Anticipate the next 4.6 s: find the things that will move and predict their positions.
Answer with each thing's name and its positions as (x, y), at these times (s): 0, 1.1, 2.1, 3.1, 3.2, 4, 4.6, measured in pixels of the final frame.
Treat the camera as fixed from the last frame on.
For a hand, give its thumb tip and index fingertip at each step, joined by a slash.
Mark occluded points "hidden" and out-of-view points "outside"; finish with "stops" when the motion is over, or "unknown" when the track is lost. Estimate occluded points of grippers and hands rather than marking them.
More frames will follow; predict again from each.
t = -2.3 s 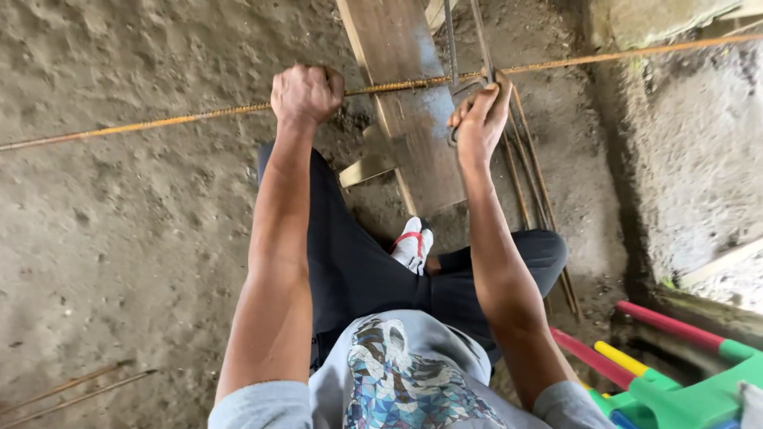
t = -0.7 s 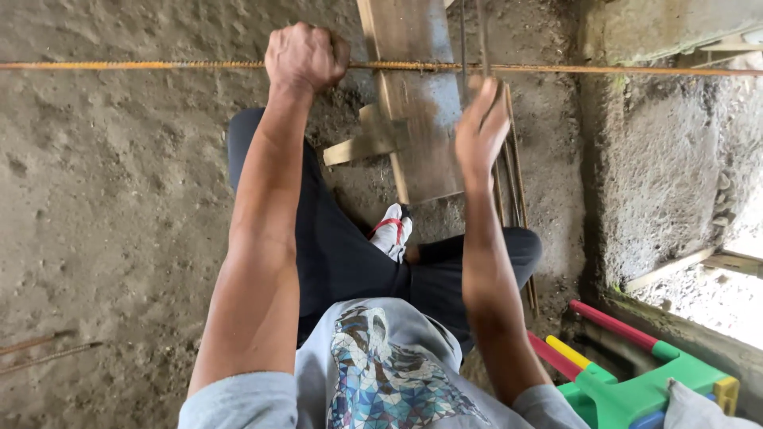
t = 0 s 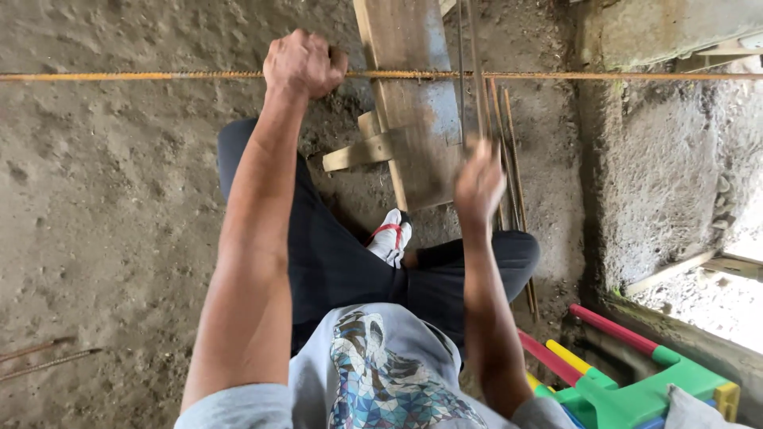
metal hacksaw: (470, 81) (472, 47) (472, 80) (475, 91) (473, 117) (493, 51) (481, 57)
left hand: (338, 44)/(317, 65) (338, 47)/(319, 62) (336, 54)/(318, 71) (327, 27)/(314, 52) (325, 29)/(317, 61) (326, 32)/(317, 51) (324, 31)/(318, 49)
right hand: (486, 141)/(473, 136) (489, 89)/(467, 90) (477, 154)/(474, 143) (480, 182)/(471, 169) (489, 205)/(471, 199) (518, 120)/(483, 126) (488, 119)/(471, 117)

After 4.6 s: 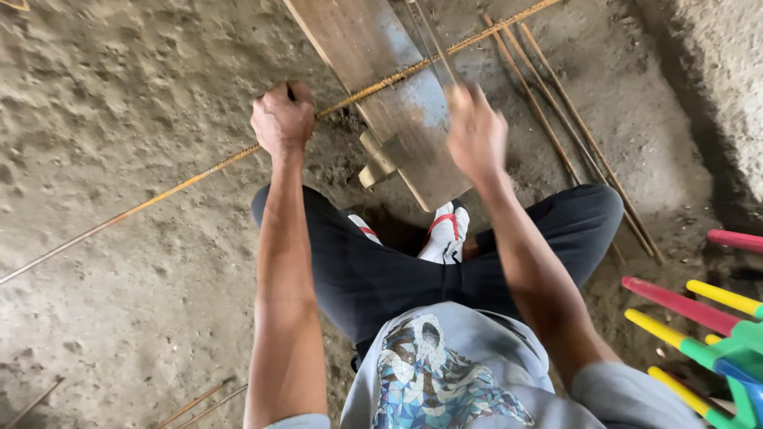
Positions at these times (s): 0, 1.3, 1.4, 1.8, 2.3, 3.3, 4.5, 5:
metal hacksaw: (430, 43) (424, 26) (424, 30) (425, 40) (439, 83) (433, 63) (425, 54) (424, 29)
right hand: (462, 100)/(449, 103) (448, 71)/(431, 75) (453, 75)/(435, 82) (466, 94)/(445, 107) (486, 163)/(468, 167) (470, 139)/(462, 138) (468, 125)/(455, 121) (458, 77)/(442, 88)

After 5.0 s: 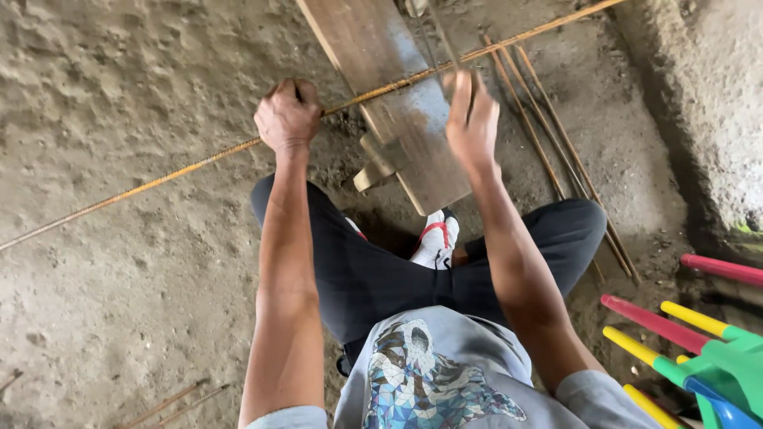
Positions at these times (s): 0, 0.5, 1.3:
metal hacksaw: (436, 38) (433, 33) (437, 61)
right hand: (466, 84)/(449, 95) (454, 83)/(443, 88) (471, 132)/(456, 122)

